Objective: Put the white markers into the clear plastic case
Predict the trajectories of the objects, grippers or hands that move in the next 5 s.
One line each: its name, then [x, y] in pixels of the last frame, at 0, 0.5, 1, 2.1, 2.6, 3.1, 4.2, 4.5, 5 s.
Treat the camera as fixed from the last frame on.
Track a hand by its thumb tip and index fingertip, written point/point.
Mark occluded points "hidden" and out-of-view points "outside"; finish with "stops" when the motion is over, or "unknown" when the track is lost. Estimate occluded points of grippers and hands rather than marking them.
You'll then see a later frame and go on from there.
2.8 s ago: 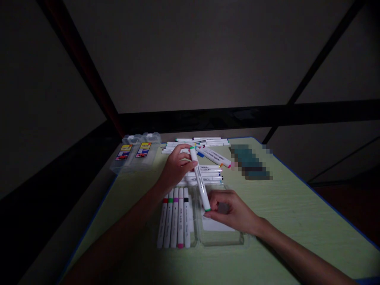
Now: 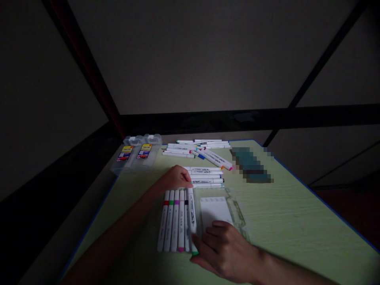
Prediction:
white marker with green ends: [192, 220] [193, 221] [193, 221] [193, 220] [193, 221] [192, 219] [194, 217] [197, 205] [200, 177]
left hand: [192, 187]/[190, 185] [191, 187]/[190, 184] [192, 187]/[190, 185] [192, 187]/[190, 185] [192, 188]/[191, 185] [192, 188]/[190, 185] [192, 186]/[190, 184] [189, 178]/[186, 178] [182, 166]/[177, 167]
right hand: [193, 261]/[192, 242] [192, 260]/[192, 244] [193, 259]/[193, 243] [193, 260]/[192, 243] [192, 260]/[193, 247] [192, 259]/[193, 246] [192, 256]/[197, 241] [205, 239]/[206, 231] [222, 192]/[216, 186]

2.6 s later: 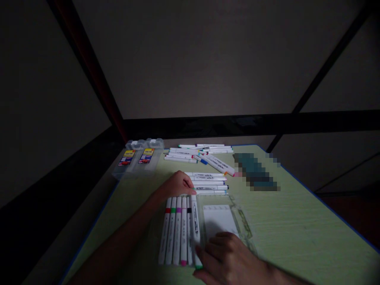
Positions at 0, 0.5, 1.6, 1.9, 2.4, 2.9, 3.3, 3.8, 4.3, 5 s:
white marker with green ends: [196, 230] [195, 228] [197, 225] [200, 213] [204, 183] [209, 179] [207, 180] [206, 181] stops
left hand: [195, 194]/[194, 191] [195, 194]/[193, 191] [195, 192]/[193, 190] [192, 184]/[189, 184] [184, 171]/[179, 171] [187, 179]/[186, 176] [185, 181]/[186, 178] stops
right hand: [197, 275]/[196, 259] [196, 274]/[197, 258] [196, 270]/[201, 253] [210, 251]/[211, 242] [226, 200]/[220, 193] [231, 182]/[229, 178] [229, 181]/[230, 180] [227, 182]/[228, 182] [227, 182]/[225, 180] [227, 182]/[223, 180]

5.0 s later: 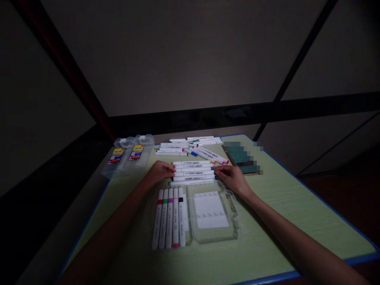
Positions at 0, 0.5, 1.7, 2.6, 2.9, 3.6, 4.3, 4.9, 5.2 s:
white marker with teal ends: [172, 154] [172, 154] [172, 154] [173, 156] [174, 158] [173, 158] [173, 155] [175, 154] [186, 158]
left hand: [175, 175]/[176, 173] [174, 175]/[175, 173] [165, 162]/[168, 154] [168, 163]/[170, 157] [168, 164]/[168, 161] [166, 162]/[166, 162] [165, 160]/[166, 160] [168, 158]/[169, 156] [182, 161]/[184, 158]
right hand: [216, 172]/[213, 170] [216, 172]/[214, 171] [216, 172]/[214, 172] [216, 172]/[214, 171] [216, 172]/[214, 172] [216, 172]/[214, 172] [215, 173]/[215, 173] [213, 173]/[212, 172] [219, 165]/[217, 158]

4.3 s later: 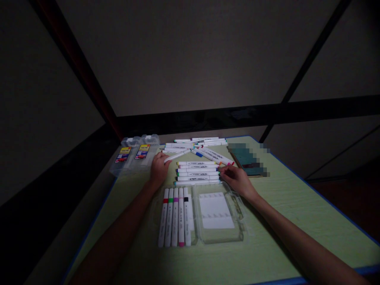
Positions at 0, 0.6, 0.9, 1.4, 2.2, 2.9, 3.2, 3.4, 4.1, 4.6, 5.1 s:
white marker with teal ends: [178, 155] [181, 154] [192, 158] [206, 167] [199, 182] [192, 209] [192, 215] stops
left hand: [170, 159]/[171, 159] [173, 158]/[174, 156] [188, 161]/[189, 159] [198, 173]/[199, 166] [188, 161]/[186, 160] [191, 178]/[192, 176] [191, 185]/[192, 184] stops
right hand: [220, 174]/[219, 174] [218, 174]/[217, 172] [224, 166]/[222, 159] [228, 165]/[227, 165] [206, 212]/[203, 198] [195, 248]/[190, 237] [192, 259]/[193, 246] [192, 259]/[192, 245] [193, 257]/[191, 245] stops

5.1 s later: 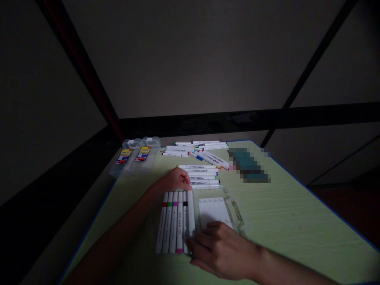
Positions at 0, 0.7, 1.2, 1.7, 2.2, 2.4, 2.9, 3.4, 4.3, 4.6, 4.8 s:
white marker with teal ends: [191, 221] [191, 222] [191, 202] [191, 186] [198, 177] [199, 178] [200, 179] [199, 179] stops
left hand: [192, 190]/[189, 187] [192, 190]/[189, 187] [186, 178]/[182, 181] [179, 173]/[173, 175] [177, 176]/[173, 177] [179, 178]/[176, 179] [178, 180]/[177, 180] [179, 179]/[176, 179] [178, 181]/[175, 183] stops
right hand: [190, 263]/[189, 250] [190, 265]/[189, 248] [201, 244]/[191, 228] [209, 209]/[197, 197] [221, 183]/[215, 178] [221, 181]/[217, 179] [219, 182]/[218, 179] [218, 183]/[215, 180] stops

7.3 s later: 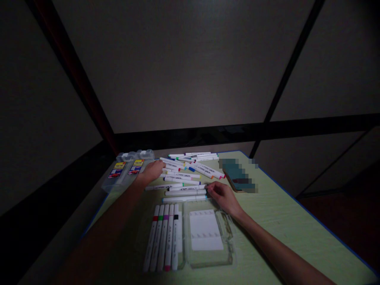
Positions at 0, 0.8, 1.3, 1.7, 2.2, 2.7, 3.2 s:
white marker with pale ends: hidden [176, 173] [175, 171] [178, 172] [184, 200] [186, 206] [194, 213]

